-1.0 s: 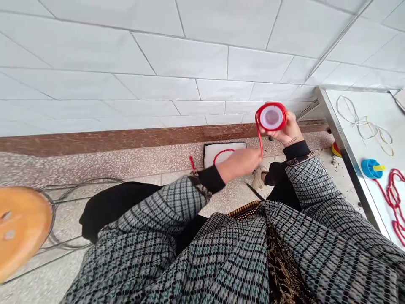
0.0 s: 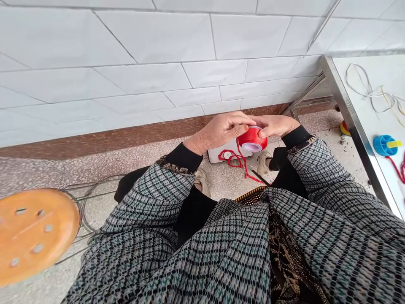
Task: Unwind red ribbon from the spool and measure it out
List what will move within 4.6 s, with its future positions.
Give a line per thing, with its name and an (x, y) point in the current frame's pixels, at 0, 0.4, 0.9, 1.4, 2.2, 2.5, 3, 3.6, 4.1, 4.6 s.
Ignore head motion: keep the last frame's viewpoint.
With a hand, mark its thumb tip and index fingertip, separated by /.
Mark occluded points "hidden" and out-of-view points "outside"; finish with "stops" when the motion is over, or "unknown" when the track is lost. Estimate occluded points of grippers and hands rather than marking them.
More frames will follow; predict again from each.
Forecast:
red ribbon spool: (252, 140) (252, 146) (251, 153) (253, 149) (232, 114) (233, 114) (234, 111) (245, 101) (248, 98) (250, 104)
left hand: (251, 128)/(253, 129) (253, 149)/(261, 141) (245, 158)/(260, 142) (251, 152)/(262, 142) (232, 122)/(237, 102) (232, 123)/(236, 103) (233, 121)/(236, 100) (229, 110)/(231, 109) (246, 114)/(242, 115) (248, 122)/(246, 123)
right hand: (259, 138)/(233, 127) (258, 151)/(230, 126) (259, 159)/(222, 133) (252, 139)/(227, 135) (239, 98)/(231, 109) (233, 101)/(232, 116) (231, 98)/(238, 115) (240, 91)/(247, 106) (241, 90)/(243, 101) (250, 86)/(248, 98)

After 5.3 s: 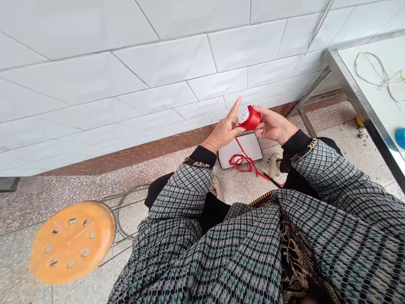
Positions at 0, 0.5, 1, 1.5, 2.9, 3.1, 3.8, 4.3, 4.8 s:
red ribbon spool: (249, 117) (246, 118) (254, 100) (252, 104) (248, 116) (252, 112) (250, 110) stops
left hand: (244, 131)/(244, 102) (244, 131)/(241, 106) (247, 119)/(242, 110) (253, 120)/(250, 119) (233, 123)/(234, 114) (251, 129)/(252, 127) (245, 124)/(244, 123) (250, 123)/(246, 122) (247, 120)/(245, 122)
right hand: (246, 103)/(251, 113) (247, 102)/(250, 114) (248, 96)/(256, 107) (246, 96)/(255, 107) (249, 108)/(256, 111) (251, 102)/(259, 108) (247, 103)/(255, 109) (243, 100)/(256, 111) (241, 102)/(252, 112)

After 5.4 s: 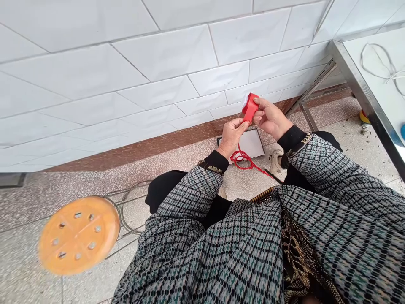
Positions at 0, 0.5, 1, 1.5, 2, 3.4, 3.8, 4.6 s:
red ribbon spool: (251, 106) (246, 115) (245, 121) (238, 111) (240, 112) (249, 107) (249, 105) (250, 108)
left hand: (251, 122)/(249, 126) (247, 129)/(236, 99) (250, 135)/(244, 108) (246, 123)/(235, 103) (248, 116)/(237, 105) (250, 115)/(245, 127) (246, 118)/(245, 117) (252, 121)/(250, 120)
right hand: (250, 98)/(256, 102) (247, 109)/(251, 107) (244, 113)/(250, 114) (241, 103)/(244, 112) (234, 106)/(247, 116) (245, 100)/(253, 108) (247, 102)/(252, 109) (249, 102)/(254, 108)

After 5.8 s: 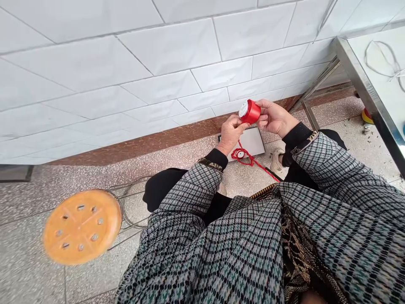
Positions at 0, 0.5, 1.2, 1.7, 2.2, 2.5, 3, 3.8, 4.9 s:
red ribbon spool: (249, 111) (250, 116) (254, 98) (250, 100) (252, 103) (251, 105) (249, 109) (251, 108) (246, 108)
left hand: (249, 123)/(241, 129) (251, 125)/(247, 106) (249, 111)/(250, 116) (250, 116)/(247, 115) (254, 118)/(252, 118) (249, 113)/(246, 121) (250, 118)/(244, 130) (249, 122)/(245, 131) (251, 121)/(238, 101)
right hand: (251, 104)/(256, 106) (248, 105)/(256, 110) (247, 93)/(257, 105) (243, 98)/(247, 106) (247, 97)/(252, 106) (248, 99)/(254, 107) (250, 103)/(255, 105) (251, 99)/(252, 103) (246, 100)/(247, 103)

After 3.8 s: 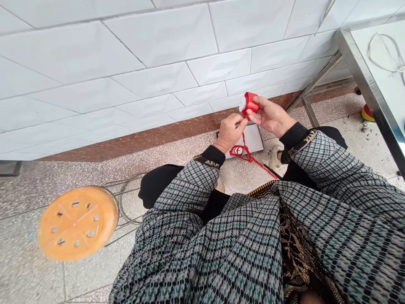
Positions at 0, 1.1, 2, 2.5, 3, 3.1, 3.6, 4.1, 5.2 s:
red ribbon spool: (249, 104) (244, 104) (239, 104) (242, 107) (254, 90) (268, 77) (311, 67) (248, 102) (236, 108)
left hand: (248, 119)/(244, 127) (250, 117)/(236, 97) (244, 111)/(235, 88) (249, 117)/(240, 94) (255, 119)/(256, 111) (263, 138)/(264, 134) (105, 107)/(130, 104) (216, 107)/(213, 96) (226, 105)/(228, 100)
right hand: (249, 95)/(251, 99) (244, 95)/(246, 99) (237, 96)/(244, 107) (241, 97)/(250, 106) (253, 79)/(260, 93) (269, 72)/(271, 81) (316, 58)/(318, 71) (242, 96)/(256, 106) (230, 102)/(246, 113)

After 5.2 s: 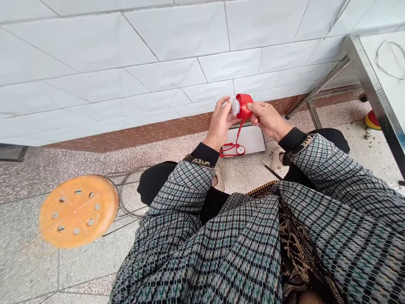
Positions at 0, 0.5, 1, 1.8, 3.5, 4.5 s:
red ribbon spool: (242, 106) (250, 98) (247, 98) (250, 102) (246, 106) (259, 143)
left hand: (233, 103)/(235, 99) (249, 113)/(244, 110) (249, 108)/(247, 112) (246, 114)/(246, 114) (245, 117)/(246, 120) (251, 162)/(249, 164)
right hand: (237, 100)/(252, 111) (243, 94)/(249, 104) (243, 98)/(247, 106) (247, 98)/(252, 104) (245, 104)/(247, 109) (258, 146)/(259, 144)

